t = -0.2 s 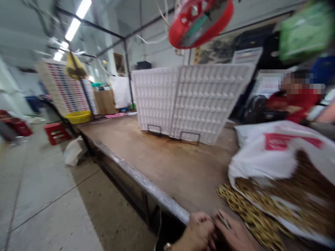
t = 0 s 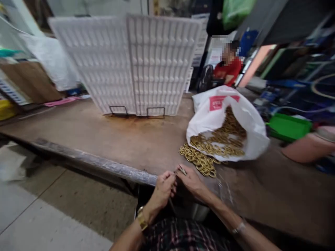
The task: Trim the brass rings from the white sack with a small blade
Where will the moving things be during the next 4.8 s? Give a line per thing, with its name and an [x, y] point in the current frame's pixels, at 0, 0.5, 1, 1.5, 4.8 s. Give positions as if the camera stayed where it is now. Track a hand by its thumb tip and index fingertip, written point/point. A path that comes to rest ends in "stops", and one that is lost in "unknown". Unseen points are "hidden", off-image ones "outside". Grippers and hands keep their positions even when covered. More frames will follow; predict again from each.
small blade with white handle: [182, 170] [188, 170] [185, 179] [185, 178] [213, 170]
brass ring: [175, 173] [181, 175] [183, 176] [183, 175] hidden
left hand: [177, 175]/[176, 180] [182, 174]/[181, 180] [183, 174]/[182, 181] [185, 174]/[182, 183] [183, 170]/[179, 175]
right hand: [176, 170]/[178, 177] [182, 169]/[181, 174] [187, 180]/[182, 179] [188, 182]/[183, 180] [219, 171]/[212, 162]

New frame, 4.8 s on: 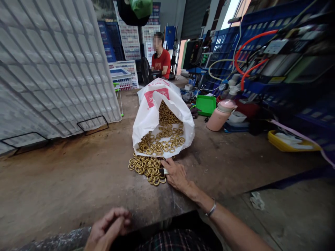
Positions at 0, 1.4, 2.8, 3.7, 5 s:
small pile of brass rings: [148, 169] [152, 173] [150, 176] [147, 179] [139, 181]
left hand: [123, 204]/[126, 207] [142, 163]/[143, 157] [143, 159]/[145, 156] [131, 166]/[137, 167] [140, 198]/[143, 195]

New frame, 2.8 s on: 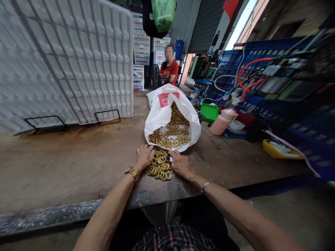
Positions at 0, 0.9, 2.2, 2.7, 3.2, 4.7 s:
small blade with white handle: [171, 159] [170, 160] hidden [165, 176] [165, 173] [159, 173]
brass ring: hidden hidden [157, 176] [155, 180] [154, 179] [160, 188]
left hand: [154, 150]/[155, 149] [145, 153]/[150, 156] [157, 176]/[157, 177] [152, 181]/[152, 184] [154, 178]/[154, 183] [158, 188]/[160, 197]

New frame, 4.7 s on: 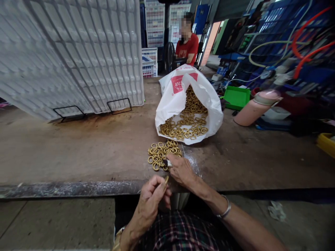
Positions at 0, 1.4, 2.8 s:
small blade with white handle: [167, 163] [157, 162] [152, 169]
brass ring: hidden [149, 163] [146, 169]
right hand: [172, 166]/[166, 163] [150, 162]/[151, 169] [155, 170]/[151, 170]

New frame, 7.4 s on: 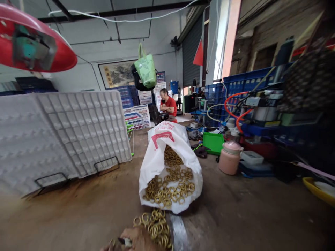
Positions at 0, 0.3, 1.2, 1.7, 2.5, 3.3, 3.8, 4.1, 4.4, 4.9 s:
small blade with white handle: [126, 242] outside outside outside outside outside outside outside outside outside
right hand: [123, 246]/[122, 248] outside outside outside outside outside outside outside outside outside

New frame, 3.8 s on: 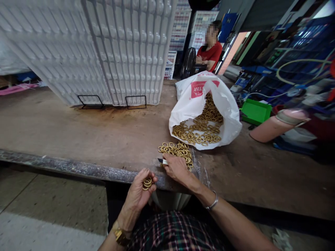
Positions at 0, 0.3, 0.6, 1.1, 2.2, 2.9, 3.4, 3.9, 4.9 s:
small blade with white handle: [163, 161] [164, 161] [169, 160] [170, 159] [168, 158] [162, 165] [160, 165] [163, 159] [162, 161]
handful of brass rings: [147, 183] [150, 180] hidden hidden [155, 174] hidden hidden [149, 177] hidden
brass ring: hidden [163, 165] [164, 163] [160, 160] [159, 162] [157, 162] [155, 162] [150, 162] hidden
left hand: [149, 169]/[149, 173] [154, 165]/[152, 170] [159, 162]/[156, 162] [161, 161]/[160, 165] [159, 160]/[159, 165] [155, 160]/[154, 163] [154, 164]/[156, 167] [148, 163]/[149, 167] [151, 164]/[150, 168]
right hand: [165, 163]/[164, 161] [167, 163]/[165, 159] [168, 160]/[166, 159] [164, 157]/[162, 157] [162, 157]/[160, 161] [163, 166]/[157, 165] [164, 168]/[159, 165] [160, 159]/[157, 161] [155, 160]/[153, 164]

